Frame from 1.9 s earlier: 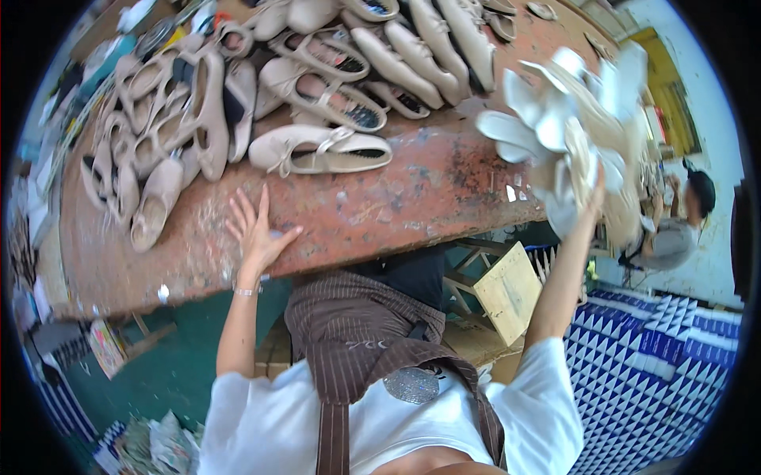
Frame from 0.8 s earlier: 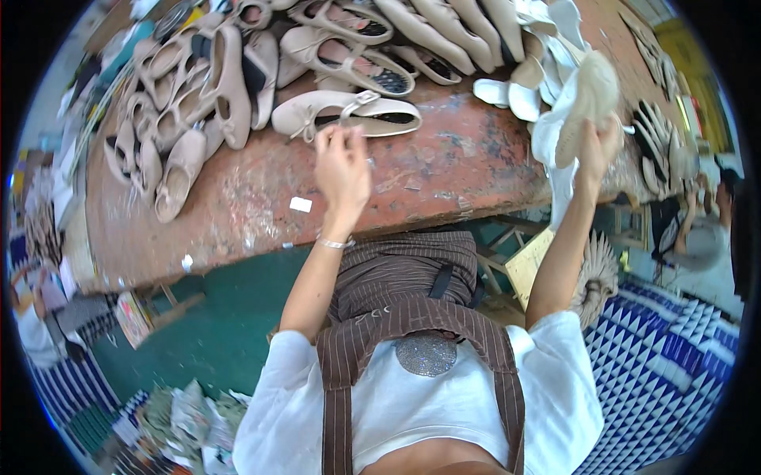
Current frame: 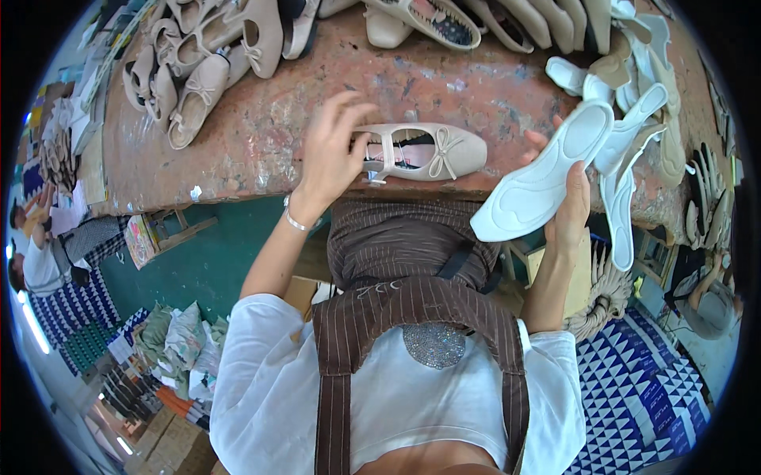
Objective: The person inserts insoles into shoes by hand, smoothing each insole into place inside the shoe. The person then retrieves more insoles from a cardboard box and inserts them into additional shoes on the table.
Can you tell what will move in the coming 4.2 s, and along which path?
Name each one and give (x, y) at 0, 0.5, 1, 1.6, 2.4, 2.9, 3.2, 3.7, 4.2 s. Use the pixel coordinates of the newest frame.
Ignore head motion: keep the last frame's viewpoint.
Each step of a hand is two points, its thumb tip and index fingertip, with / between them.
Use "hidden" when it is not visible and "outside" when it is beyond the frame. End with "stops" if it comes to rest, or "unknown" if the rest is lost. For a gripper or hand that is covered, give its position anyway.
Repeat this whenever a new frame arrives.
beige ballet flat with bow: (416, 152) (395, 154) (381, 148) (384, 153) (422, 127) (427, 119) (428, 117) (433, 117) (437, 111)
beige and white insole: (545, 172) (463, 155) (402, 153) (405, 156) (422, 140) (421, 137) (420, 131) (433, 118) hidden
left hand: (360, 133)/(364, 111) (350, 171)/(321, 140) (356, 164)/(333, 141) (334, 145)/(333, 148) (427, 209)/(418, 202) (427, 207)/(434, 177) (432, 209)/(435, 182) (434, 211)/(438, 180) (444, 201)/(448, 168)
right hand: (577, 157)/(550, 124) (424, 180)/(407, 164) (381, 164)/(368, 158) (371, 178)/(345, 163) (444, 126)/(449, 105) (435, 142)/(426, 100) (429, 133)/(437, 107) (442, 146)/(447, 108) (447, 118)/(452, 120)

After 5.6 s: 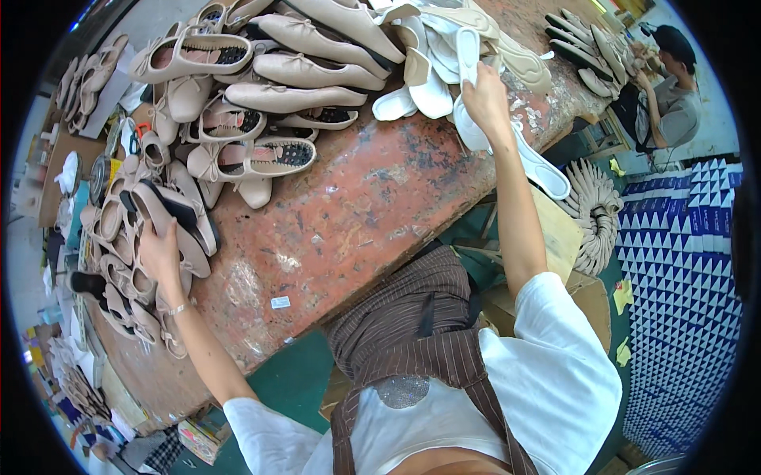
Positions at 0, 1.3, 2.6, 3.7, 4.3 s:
beige ballet flat with bow: (169, 228) (294, 277) (302, 273) (315, 229) (248, 271)
beige and white insole: (471, 89) (336, 240) (309, 264) (314, 232) hidden
left hand: (168, 222)/(150, 225) (281, 305)/(255, 302) (264, 297)/(268, 299) (361, 295)/(354, 277) (244, 346)/(246, 338)
right hand: (470, 80)/(482, 65) (340, 255)/(319, 252) (322, 286)/(313, 280) (315, 244)/(304, 220) (457, 113)/(460, 109)

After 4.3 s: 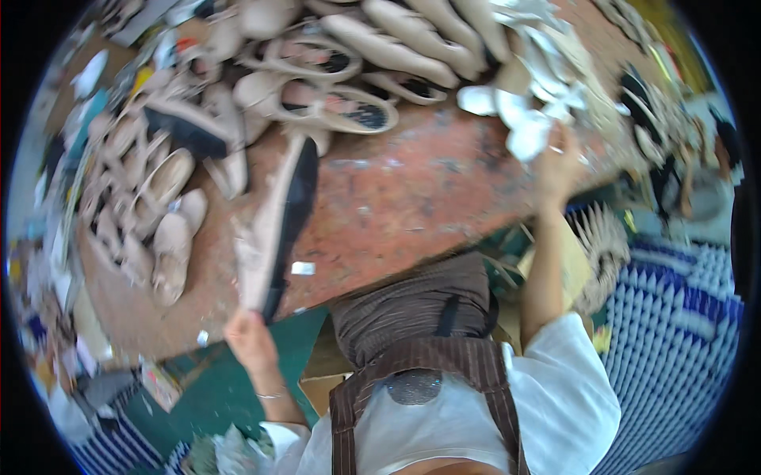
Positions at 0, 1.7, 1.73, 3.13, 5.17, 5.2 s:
beige ballet flat with bow: (315, 104) (349, 246) (349, 245) (357, 215) hidden hidden
beige and white insole: hidden (356, 247) (356, 246) (353, 220) hidden hidden
left hand: (253, 308)/(256, 299) (323, 284)/(286, 265) (325, 284)/(287, 265) (329, 277)/(331, 287) (134, 263)/(105, 253) (124, 266)/(93, 261)
right hand: (543, 135)/(545, 131) (347, 263)/(335, 258) (347, 262)/(336, 258) (374, 208)/(364, 182) (500, 223)/(487, 210) (504, 229)/(493, 217)

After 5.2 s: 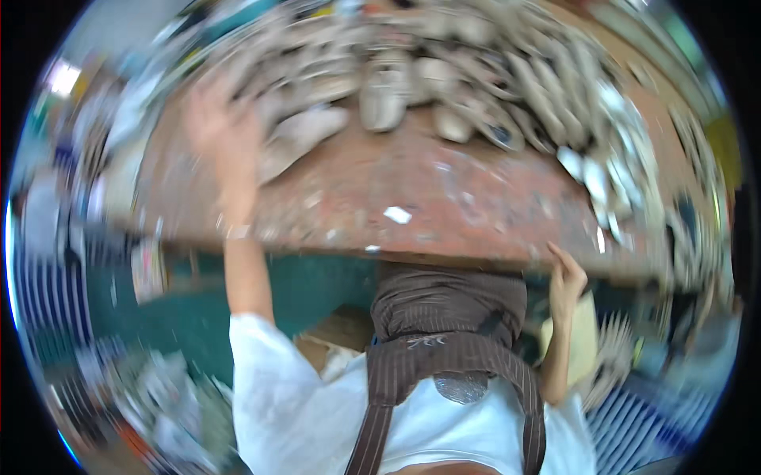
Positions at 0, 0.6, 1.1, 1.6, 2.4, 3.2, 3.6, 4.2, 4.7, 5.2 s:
beige ballet flat with bow: (385, 89) (385, 89) (385, 89) (385, 89) (385, 89) (385, 89) (379, 105) (460, 212) (448, 221) (447, 215)
beige and white insole: hidden (516, 288) (516, 288) (501, 282) (603, 285) (456, 191) (530, 234) (525, 208) (483, 176) (461, 179)
left hand: (272, 104)/(252, 76) (563, 252)/(589, 237) (560, 256)/(578, 224) unknown
right hand: (555, 254)/(550, 242) (510, 322)/(511, 316) (491, 300)/(491, 296) (480, 281)/(482, 280) (574, 299)/(587, 287) (469, 225)/(465, 199) (529, 231)/(529, 214) (501, 238)/(492, 224) (463, 223)/(456, 213) (444, 225)/(437, 221)

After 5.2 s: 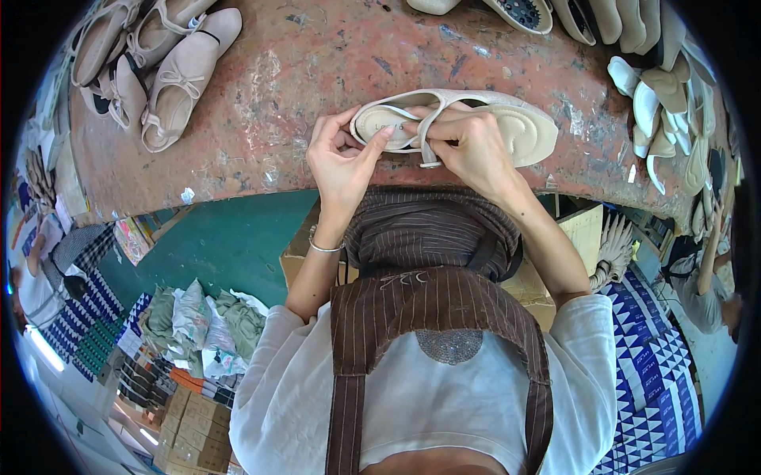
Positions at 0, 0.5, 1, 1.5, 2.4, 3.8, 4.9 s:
beige ballet flat with bow: (434, 123) (436, 130) (437, 125) (479, 115) (471, 104) outside hidden
beige ballet flat with bow: (520, 14) (520, 14) (520, 14) (520, 14) (520, 14) outside (412, 114)
beige and white insole: (455, 131) (457, 138) (455, 127) (475, 133) (464, 115) hidden hidden
beige and white insole: hidden hidden hidden hidden hidden (633, 118) (451, 110)
left hand: (388, 133)/(361, 111) (378, 118)/(366, 116) (360, 106)/(360, 112) (468, 211)/(471, 177) (467, 195)/(476, 166) outside (377, 138)/(332, 100)
right hand: (429, 140)/(418, 136) (422, 145)/(408, 128) (445, 157)/(430, 137) (503, 127)/(524, 110) (469, 143)/(474, 104) (646, 144)/(640, 140) (441, 127)/(424, 116)

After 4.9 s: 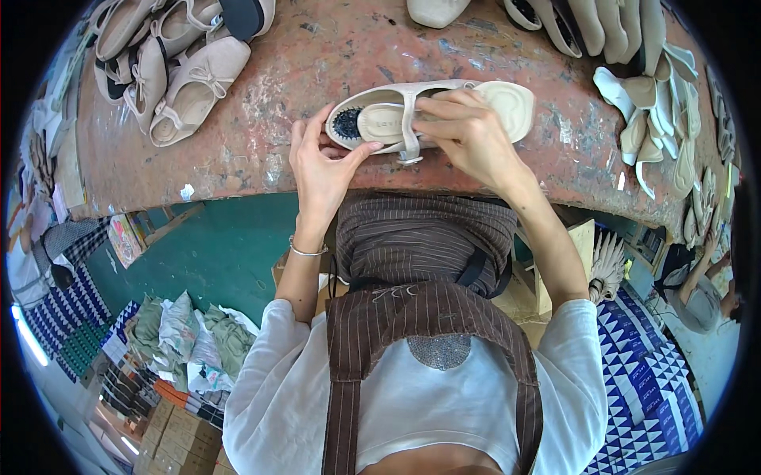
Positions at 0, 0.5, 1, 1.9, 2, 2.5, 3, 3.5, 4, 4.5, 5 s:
beige ballet flat with bow: (410, 116) (406, 118) (410, 124) (447, 98) (447, 97) (447, 98) (439, 97) (270, 42) outside stops
beige ballet flat with bow: (438, 11) (438, 11) (438, 11) (438, 11) (438, 11) (438, 11) (438, 11) (438, 11) outside (416, 120) (433, 124)
beige and white insole: (446, 116) (428, 123) (427, 118) (436, 101) (437, 99) (446, 96) (377, 54) (283, 17) (187, 2) stops
small bunch of beige insoles: hidden hidden hidden hidden hidden hidden hidden (634, 105) (617, 109) (649, 108) (628, 122)
left hand: (376, 143)/(335, 106) (358, 123)/(337, 112) (336, 112)/(337, 115) (448, 188)/(451, 157) (446, 188)/(449, 156) (446, 186)/(449, 154) (442, 184)/(442, 159) (275, 159)/(265, 139) outside (476, 140)/(450, 101) (579, 140)/(549, 26)
right hand: (437, 133)/(421, 122) (400, 138)/(386, 130) (414, 145)/(405, 135) (445, 103)/(447, 71) (446, 108)/(447, 76) (448, 124)/(461, 90) (441, 97)/(448, 78) (605, 124)/(614, 98) (595, 119)/(600, 112) (650, 107)/(652, 105) (673, 136)/(669, 106)

